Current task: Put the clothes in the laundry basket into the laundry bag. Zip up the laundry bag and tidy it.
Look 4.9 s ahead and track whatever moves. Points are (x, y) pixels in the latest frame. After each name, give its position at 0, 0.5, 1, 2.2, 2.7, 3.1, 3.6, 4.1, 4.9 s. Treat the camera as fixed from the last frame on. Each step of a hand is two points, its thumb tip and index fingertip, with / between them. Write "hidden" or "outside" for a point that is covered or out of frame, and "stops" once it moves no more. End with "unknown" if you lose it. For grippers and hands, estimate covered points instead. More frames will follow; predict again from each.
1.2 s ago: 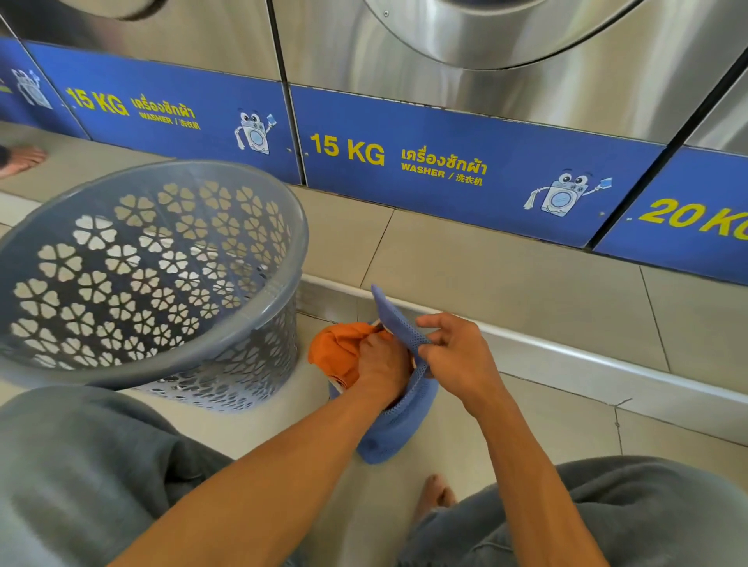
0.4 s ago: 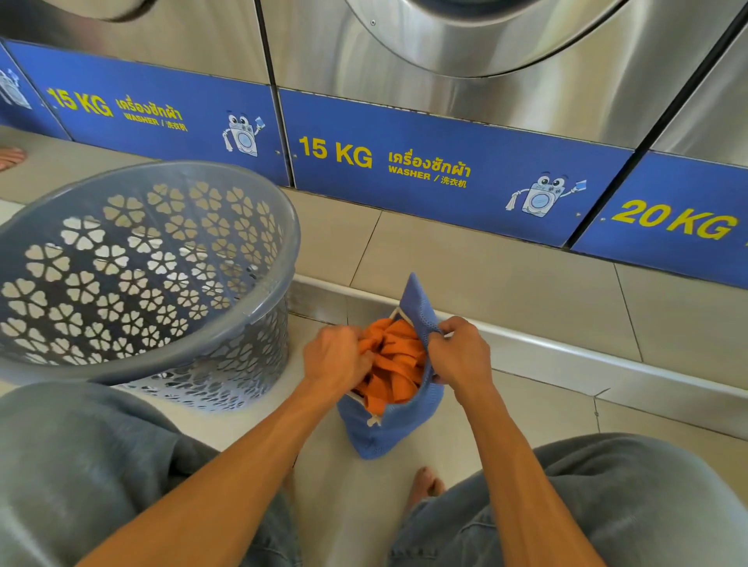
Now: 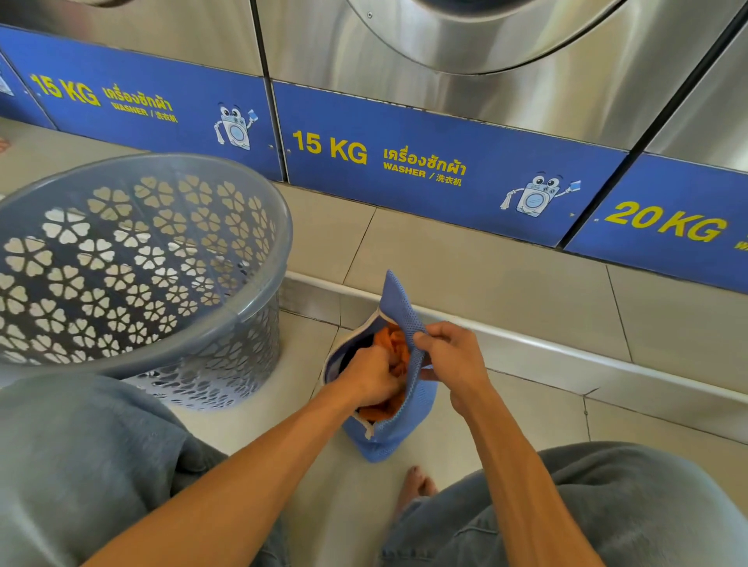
blue mesh laundry bag: (393, 392) (403, 393) (407, 391) (397, 373) (398, 371) (395, 372) (405, 385) (417, 382) (417, 392)
orange cloth: (388, 368) (397, 374) (398, 347) (388, 363) (388, 363) hidden hidden hidden hidden
left hand: (405, 364)/(398, 366) (436, 369)/(444, 363) (434, 375)/(443, 366) (396, 409)/(388, 420) (381, 390)/(379, 399) (363, 371)/(365, 374) (380, 358)/(380, 365) (385, 322)/(387, 331) (376, 366)/(365, 383)
right hand: (416, 341)/(413, 342) (447, 348)/(441, 334) (447, 345)/(439, 334) (420, 366)/(430, 386) (382, 398)/(409, 419) (399, 383)/(409, 392) (417, 376)/(441, 364) (393, 387)/(403, 393) (410, 369)/(477, 347)

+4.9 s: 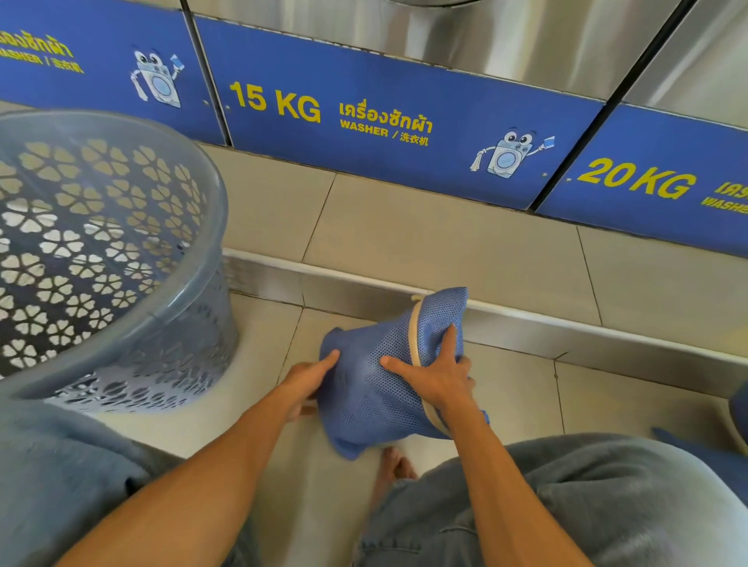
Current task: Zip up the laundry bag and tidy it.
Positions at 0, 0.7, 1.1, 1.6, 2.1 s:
blue mesh laundry bag: (388, 376) (388, 331) (400, 186) (388, 194) (392, 178)
left hand: (342, 350)/(332, 368) (378, 304)/(360, 279) (389, 159)/(362, 151) (371, 166)/(339, 147) (383, 194)/(386, 166)
right hand: (377, 356)/(449, 324) (453, 311)/(438, 324) (466, 160)/(462, 173) (431, 185)/(434, 189) (415, 210)/(415, 168)

